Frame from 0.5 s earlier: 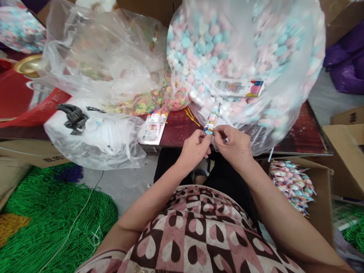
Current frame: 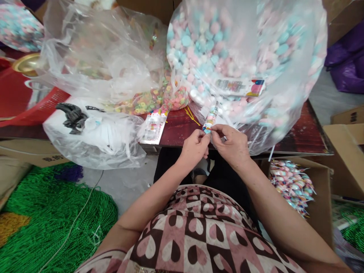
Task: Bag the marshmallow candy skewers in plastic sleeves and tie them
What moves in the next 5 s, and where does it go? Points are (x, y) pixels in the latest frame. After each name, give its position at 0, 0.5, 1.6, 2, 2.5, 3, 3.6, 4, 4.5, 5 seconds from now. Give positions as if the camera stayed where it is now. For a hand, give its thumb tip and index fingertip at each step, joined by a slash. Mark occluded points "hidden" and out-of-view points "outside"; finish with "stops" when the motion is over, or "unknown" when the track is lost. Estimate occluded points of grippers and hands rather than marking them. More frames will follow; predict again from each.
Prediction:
marshmallow skewer in printed plastic sleeve: (210, 119) (210, 117) (207, 116) (215, 116) (220, 116) (214, 115) (216, 116) (218, 115) (223, 121) (222, 120)
left hand: (211, 134)/(208, 139) (206, 131)/(205, 137) (205, 131)/(204, 137) (209, 134)/(206, 138) (213, 132)/(212, 136) (213, 136)/(212, 136) (214, 139)/(215, 135) (212, 140)/(214, 131) (212, 136)/(211, 132) (212, 139)/(213, 137)
right hand: (215, 131)/(210, 128) (218, 134)/(213, 131) (214, 134)/(210, 134) (216, 130)/(213, 128) (220, 134)/(217, 133) (218, 132)/(216, 129) (218, 131)/(216, 127) (221, 129)/(218, 128) (219, 136)/(215, 135) (219, 133)/(220, 128)

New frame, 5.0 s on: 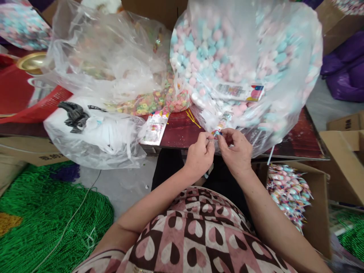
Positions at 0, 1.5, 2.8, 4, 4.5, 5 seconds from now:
marshmallow skewer in printed plastic sleeve: (222, 123) (217, 107) (208, 115) (210, 113) (206, 120) (204, 117)
left hand: (213, 141)/(214, 140) (208, 131)/(207, 131) (218, 136)/(211, 126) (214, 134)/(209, 134) (215, 138)/(213, 145) (218, 129)/(227, 133)
right hand: (219, 135)/(220, 131) (216, 138)/(210, 136) (216, 143)/(210, 138) (224, 141)/(216, 130) (224, 143)/(218, 133) (218, 147)/(210, 141)

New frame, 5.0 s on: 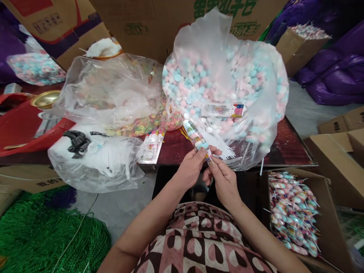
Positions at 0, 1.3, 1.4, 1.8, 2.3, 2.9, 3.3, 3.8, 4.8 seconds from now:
marshmallow skewer in printed plastic sleeve: (195, 136) (203, 138) (202, 138) (223, 156) (229, 152) (164, 129) (158, 133) (157, 132) (168, 130)
gold twist tie: hidden hidden hidden hidden hidden hidden hidden (181, 128) (175, 142)
left hand: (207, 147)/(217, 149) (212, 152)/(217, 149) (210, 151)/(215, 155) (227, 170)/(224, 185) (222, 163)/(220, 175) (171, 140)/(174, 147) (164, 141)/(169, 148) (164, 141)/(168, 148) (176, 142)/(178, 148)
right hand: (210, 162)/(204, 157) (207, 163)/(203, 174) (207, 163)/(205, 177) (236, 163)/(219, 150) (219, 160)/(220, 149) (229, 129)/(227, 125) (189, 140)/(191, 139) (188, 132)/(189, 132) (180, 145)/(182, 145)

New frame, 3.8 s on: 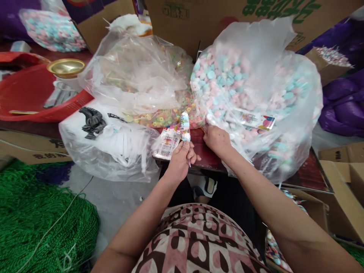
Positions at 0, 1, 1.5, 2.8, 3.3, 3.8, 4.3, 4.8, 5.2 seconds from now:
marshmallow skewer in printed plastic sleeve: (185, 127) (197, 128) (195, 126) (199, 128) (221, 137) (243, 156) (228, 143) (227, 142) (229, 149)
gold twist tie: (201, 127) (201, 142) (205, 140) (202, 144) (205, 150) (226, 173) (218, 158) (219, 157) hidden
left hand: (191, 138)/(192, 147) (205, 142)/(202, 149) (202, 139)/(197, 147) (201, 139)/(199, 149) (213, 146)/(214, 161) (229, 163)/(226, 181) (222, 152)/(221, 167) (222, 153)/(220, 165) (225, 155)/(233, 139)
right hand: (209, 133)/(208, 133) (207, 146)/(206, 146) (204, 146)/(203, 146) (207, 147)/(204, 142) (216, 152)/(216, 158) (231, 170)/(225, 169) (224, 158)/(222, 161) (225, 158)/(222, 162) (226, 156)/(226, 163)

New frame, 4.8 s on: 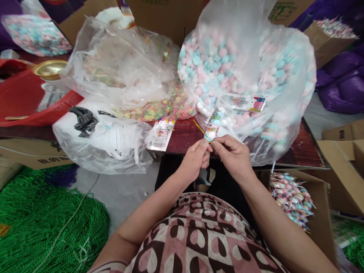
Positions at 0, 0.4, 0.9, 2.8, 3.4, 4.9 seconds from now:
marshmallow skewer in printed plastic sleeve: (213, 127) (213, 132) (191, 142) hidden hidden hidden
clear printed plastic sleeve: hidden hidden (173, 126) (181, 126) (223, 138) (218, 149)
left hand: (208, 138)/(209, 150) (206, 136)/(214, 121) (188, 120)/(203, 139) (177, 133)/(180, 133) (210, 145)/(208, 145) (208, 141)/(204, 150)
right hand: (213, 143)/(211, 147) (212, 140)/(214, 147) (218, 144)/(213, 152) (252, 162)/(239, 155) (222, 149)/(217, 155) (229, 145)/(227, 158)

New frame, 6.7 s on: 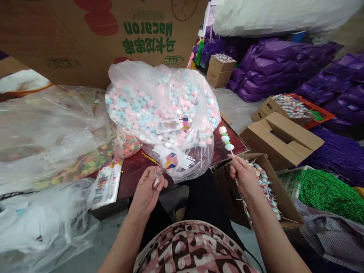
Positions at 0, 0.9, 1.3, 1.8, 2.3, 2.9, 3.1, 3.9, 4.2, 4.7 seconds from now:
clear printed plastic sleeve: (166, 166) (173, 177) (173, 179) (168, 183) (147, 177) (140, 151) (142, 151) (133, 167) (137, 166) (140, 167)
white, green and blue marshmallow skewer: (226, 140) (200, 176) (192, 179) (191, 184) (183, 175) (165, 172) (165, 170) (164, 175) (162, 177) (155, 170)
left hand: (158, 168)/(158, 172) (156, 175)/(158, 178) (159, 177)/(159, 182) (159, 174)/(159, 179) (148, 175)/(152, 154) (158, 167)/(164, 158) (148, 165)/(156, 157) (144, 160)/(151, 164) (155, 165)/(162, 168) (164, 171)/(170, 167)
right hand: (233, 157)/(229, 154) (227, 184)/(217, 179) (220, 187)/(213, 182) (214, 187)/(209, 185) (202, 185)/(200, 184) (182, 188)/(180, 191) (180, 186)/(179, 194) (183, 185)/(180, 185) (177, 188)/(179, 198) (180, 183)/(179, 183)

